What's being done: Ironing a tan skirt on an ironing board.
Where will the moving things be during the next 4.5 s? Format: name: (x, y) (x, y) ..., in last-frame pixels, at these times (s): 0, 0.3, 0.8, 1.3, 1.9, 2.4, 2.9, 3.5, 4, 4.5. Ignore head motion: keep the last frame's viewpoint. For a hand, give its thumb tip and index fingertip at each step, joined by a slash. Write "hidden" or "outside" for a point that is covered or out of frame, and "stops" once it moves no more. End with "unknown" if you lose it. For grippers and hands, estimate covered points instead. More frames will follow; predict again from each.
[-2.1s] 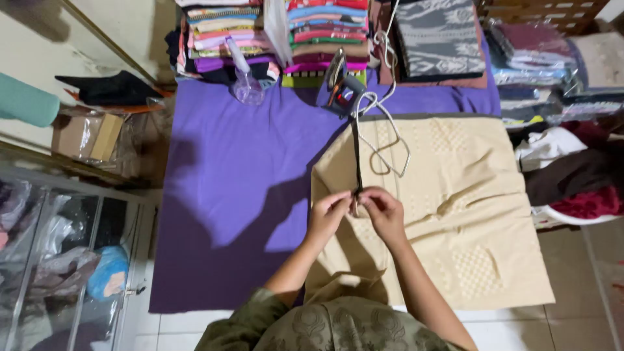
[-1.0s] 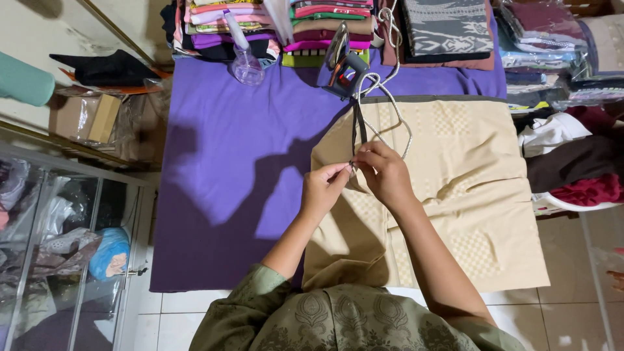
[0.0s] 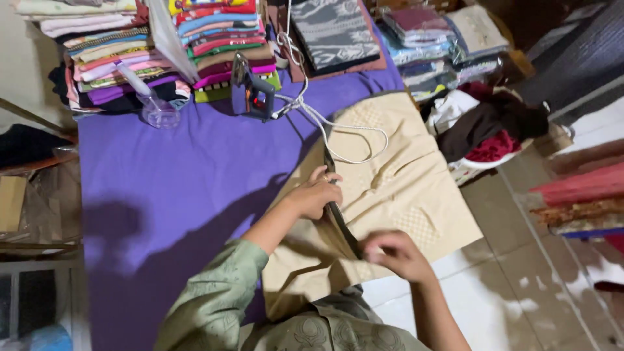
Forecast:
tan skirt with dark trim: (375, 203) (394, 227) (384, 196) (366, 213) (364, 208) (375, 204) (382, 221) (382, 232) (380, 238) (379, 232)
left hand: (320, 208)/(333, 208) (336, 196)/(342, 193) (266, 268)/(256, 267) (310, 256)/(309, 239) (311, 156)/(295, 147) (340, 152)/(333, 150) (374, 182)/(384, 170) (379, 195)/(391, 185) (381, 200)/(389, 183) (378, 188)/(383, 183)
right hand: (369, 257)/(369, 255) (534, 285)/(530, 276) (464, 183)/(455, 177) (366, 203)/(364, 204) (412, 192)/(410, 189) (391, 191)/(389, 189) (387, 184)/(386, 179) (392, 195)/(394, 189) stops

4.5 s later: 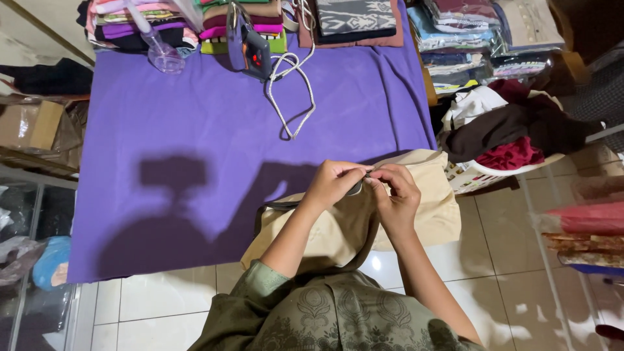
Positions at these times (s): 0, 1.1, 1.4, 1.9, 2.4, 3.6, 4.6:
tan skirt with dark trim: (351, 216) (355, 215) (355, 214) (353, 214) (345, 223) outside (256, 302)
left hand: (361, 171)/(369, 168) (364, 172)/(366, 177) (365, 172)/(370, 173) (365, 168)/(370, 171) (359, 187)/(364, 179) outside/(149, 341) (187, 307)/(172, 295)
right hand: (371, 179)/(374, 174) (371, 179)/(373, 175) (371, 177)/(378, 175) (371, 175)/(375, 168) (369, 179)/(370, 175) (179, 325)/(179, 321) (380, 190)/(381, 190)

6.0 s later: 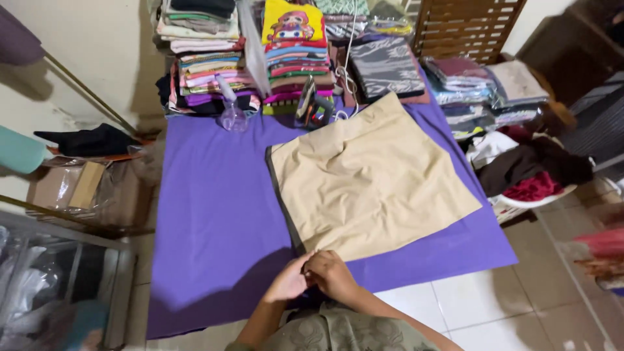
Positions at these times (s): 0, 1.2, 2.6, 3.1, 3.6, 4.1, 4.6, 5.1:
tan skirt with dark trim: (371, 180) (362, 181) (353, 174) (360, 170) (359, 165) (353, 165) (352, 179) (354, 179)
left hand: (308, 252)/(317, 254) (274, 259)/(274, 268) (301, 228)/(306, 230) (302, 220)/(306, 224) (303, 221)/(306, 225) (294, 222)/(301, 229) (264, 227)/(269, 231) (270, 232)/(274, 237)
right hand: (313, 276)/(308, 271) (417, 215)/(424, 209) (353, 231)/(337, 242) (380, 208)/(378, 223) (371, 189)/(360, 194) (342, 227)/(351, 228) (439, 259)/(447, 239) (345, 265)/(346, 257)

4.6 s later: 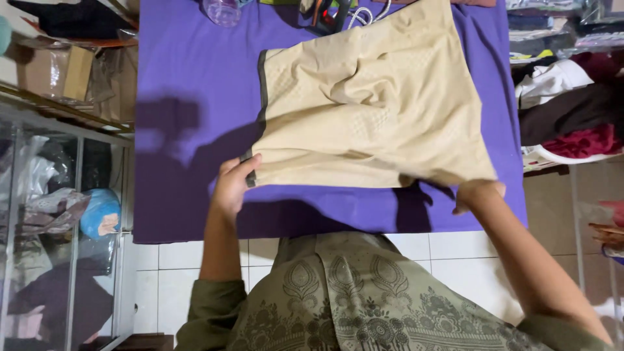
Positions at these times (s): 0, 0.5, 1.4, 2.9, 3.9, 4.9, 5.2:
tan skirt with dark trim: (375, 107) (378, 107) (360, 104) (355, 105) stops
left hand: (258, 156)/(264, 160) (268, 159)/(272, 164) (272, 153)/(274, 161) (283, 158)/(285, 159) (291, 159)/(286, 163) (309, 171)/(309, 146) (297, 160)/(294, 136)
right hand: (452, 213)/(469, 193) (346, 206)/(349, 197) (279, 190)/(278, 176) (287, 169)/(283, 159) (290, 176)/(284, 168) (314, 153)/(309, 152) (308, 161)/(302, 150)

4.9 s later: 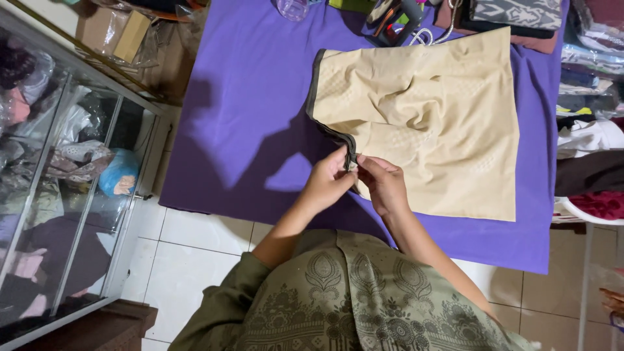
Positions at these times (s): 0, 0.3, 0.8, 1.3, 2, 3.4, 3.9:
left hand: (357, 176)/(362, 152) (348, 163)/(349, 140) (341, 162)/(353, 149) (342, 164)/(354, 159) (339, 162)/(351, 158) (337, 157)/(349, 148) (338, 151)/(347, 142)
right hand: (364, 160)/(359, 158) (359, 165)/(355, 155) (350, 160)/(343, 146) (353, 161)/(343, 155) (349, 157)/(345, 157) (341, 159)/(331, 154) (359, 146)/(361, 147)

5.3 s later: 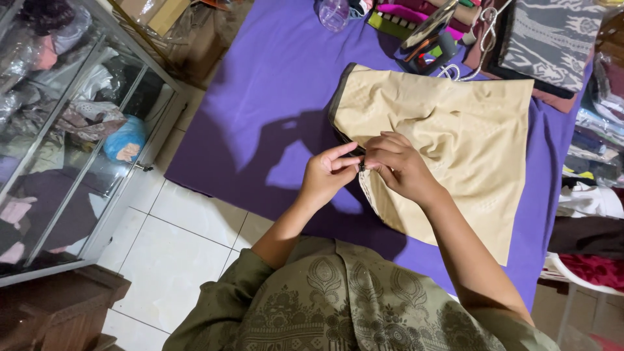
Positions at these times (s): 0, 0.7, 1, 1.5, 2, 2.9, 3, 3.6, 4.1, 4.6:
tan skirt with dark trim: (439, 151) (437, 152) (436, 150) (440, 150) (455, 151) (475, 156) (470, 153) (473, 152) (469, 150) (463, 146)
left hand: (355, 167)/(356, 143) (343, 176)/(341, 147) (342, 169)/(340, 144) (351, 151)/(345, 134) (386, 164)/(391, 140) (401, 113)/(395, 109) (395, 110)/(387, 107) (385, 115)/(381, 113) (383, 111)/(378, 109) (363, 96)/(361, 97)
right hand: (369, 166)/(368, 162) (352, 170)/(348, 164) (349, 161)/(358, 158) (355, 167)/(370, 150) (389, 167)/(386, 161) (417, 188)/(426, 184) (430, 189)/(432, 187) (416, 173)/(420, 167) (415, 176)/(422, 174) (436, 205)/(443, 202)

